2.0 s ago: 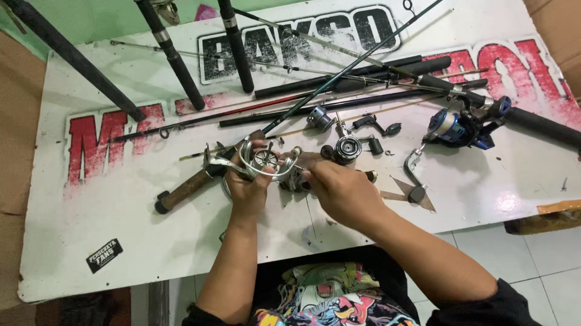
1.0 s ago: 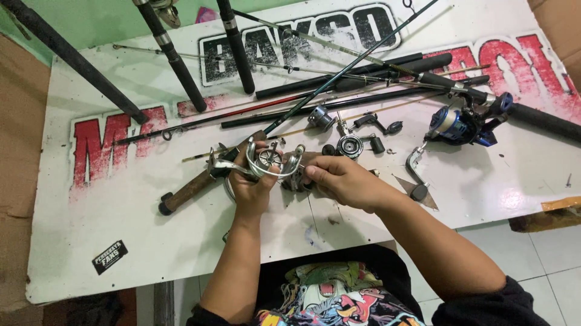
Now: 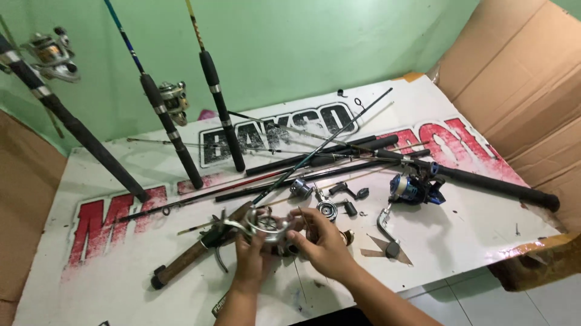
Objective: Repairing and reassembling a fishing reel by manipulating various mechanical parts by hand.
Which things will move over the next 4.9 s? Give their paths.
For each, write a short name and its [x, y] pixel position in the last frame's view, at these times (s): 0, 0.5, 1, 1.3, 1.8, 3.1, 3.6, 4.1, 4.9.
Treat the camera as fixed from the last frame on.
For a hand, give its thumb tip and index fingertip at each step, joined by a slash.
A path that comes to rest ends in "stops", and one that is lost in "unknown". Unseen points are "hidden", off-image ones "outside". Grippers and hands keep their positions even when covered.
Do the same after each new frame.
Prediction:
small clear-handled screwdriver: [303, 217] [312, 217] [310, 210] [311, 211] [326, 207] [342, 231] stops
left hand: [265, 230]/[264, 211] [277, 239]/[266, 206] [270, 242]/[260, 210] [267, 237]/[255, 208] [260, 241]/[245, 216] [264, 239]/[251, 213] [252, 237]/[250, 218] [254, 236]/[257, 214] [279, 243]/[264, 230]
right hand: [290, 237]/[292, 213] [303, 222]/[304, 224] [301, 219]/[298, 219] [297, 215]/[296, 219] [327, 219]/[318, 201] [292, 218]/[295, 192] [281, 233]/[271, 233] [282, 235]/[285, 211] [284, 222]/[291, 205]

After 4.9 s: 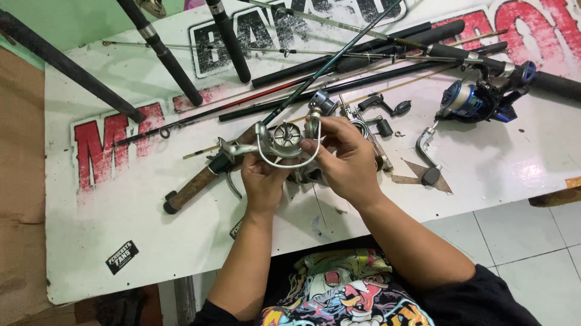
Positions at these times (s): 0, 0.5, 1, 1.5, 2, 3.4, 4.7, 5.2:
silver spinning reel body with wire bail: [286, 139] [274, 136] [272, 138] [265, 134] [259, 128] [276, 142] [274, 136] [276, 146]
left hand: [295, 163]/[278, 147] [286, 159]/[267, 147] [285, 157]/[266, 143] [278, 155]/[259, 143] [268, 155]/[254, 138] [284, 159]/[272, 146] [274, 156]/[264, 126] [280, 162]/[270, 131]
right hand: [301, 144]/[310, 122] [282, 203]/[296, 207] [280, 204]/[295, 210] [281, 148]/[281, 130] [274, 183]/[282, 191] [289, 166]/[297, 138] [284, 161]/[289, 118] [283, 170]/[285, 128]

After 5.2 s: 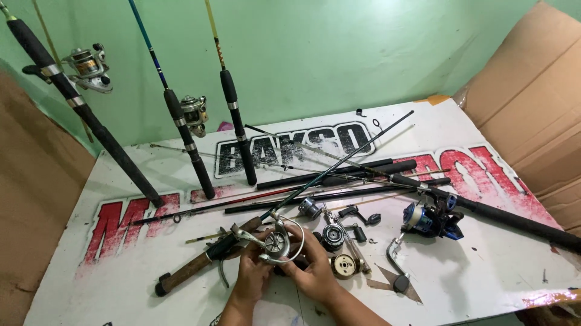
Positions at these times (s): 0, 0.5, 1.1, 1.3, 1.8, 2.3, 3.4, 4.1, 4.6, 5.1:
silver spinning reel body with wire bail: [276, 244] [282, 242] [277, 233] [275, 237] [281, 235] [267, 232] [269, 233] [276, 236] [285, 223] [281, 223]
left hand: [277, 260]/[272, 232] [284, 259]/[278, 231] [283, 257]/[266, 232] [283, 251]/[263, 226] [291, 250]/[272, 226] [272, 246]/[261, 229] [271, 247]/[264, 237] [274, 253]/[266, 232] [281, 236]/[284, 215] [278, 241]/[277, 220]
right hand: [280, 262]/[285, 227] [293, 249]/[294, 227] [281, 279]/[287, 283] [288, 262]/[290, 262] [289, 257]/[292, 245] [288, 258]/[285, 246] [283, 245]/[281, 235] [291, 245]/[290, 231] [298, 238]/[297, 227] [287, 243]/[285, 237]

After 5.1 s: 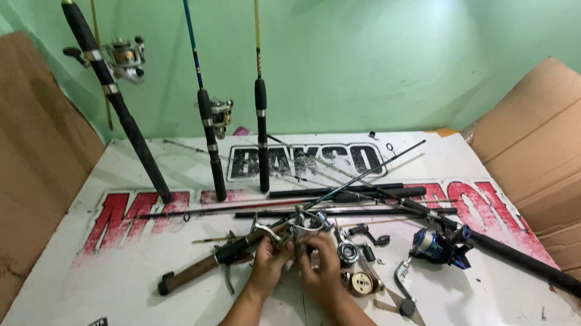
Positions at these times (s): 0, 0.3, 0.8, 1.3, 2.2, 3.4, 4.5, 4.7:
right hand: [300, 249]/[300, 243] [305, 242]/[303, 240] [304, 250]/[305, 238] [309, 240]/[309, 230] [311, 241]/[312, 230] [310, 240]/[313, 231] [306, 242]/[310, 233] [303, 248]/[306, 235]

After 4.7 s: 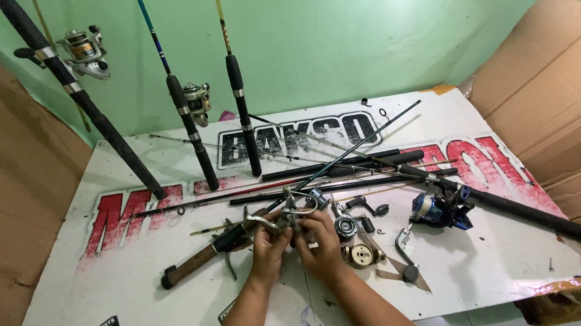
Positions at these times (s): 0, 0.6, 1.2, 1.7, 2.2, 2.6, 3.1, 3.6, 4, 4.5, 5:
right hand: [298, 233]/[299, 221] [296, 232]/[297, 222] [294, 230]/[295, 222] [297, 232]/[298, 221] [305, 223]/[304, 212] [302, 225]/[303, 213] [305, 224]/[307, 215] [301, 228]/[302, 218] [294, 235]/[294, 229] [304, 229]/[303, 221] [305, 227]/[306, 220]

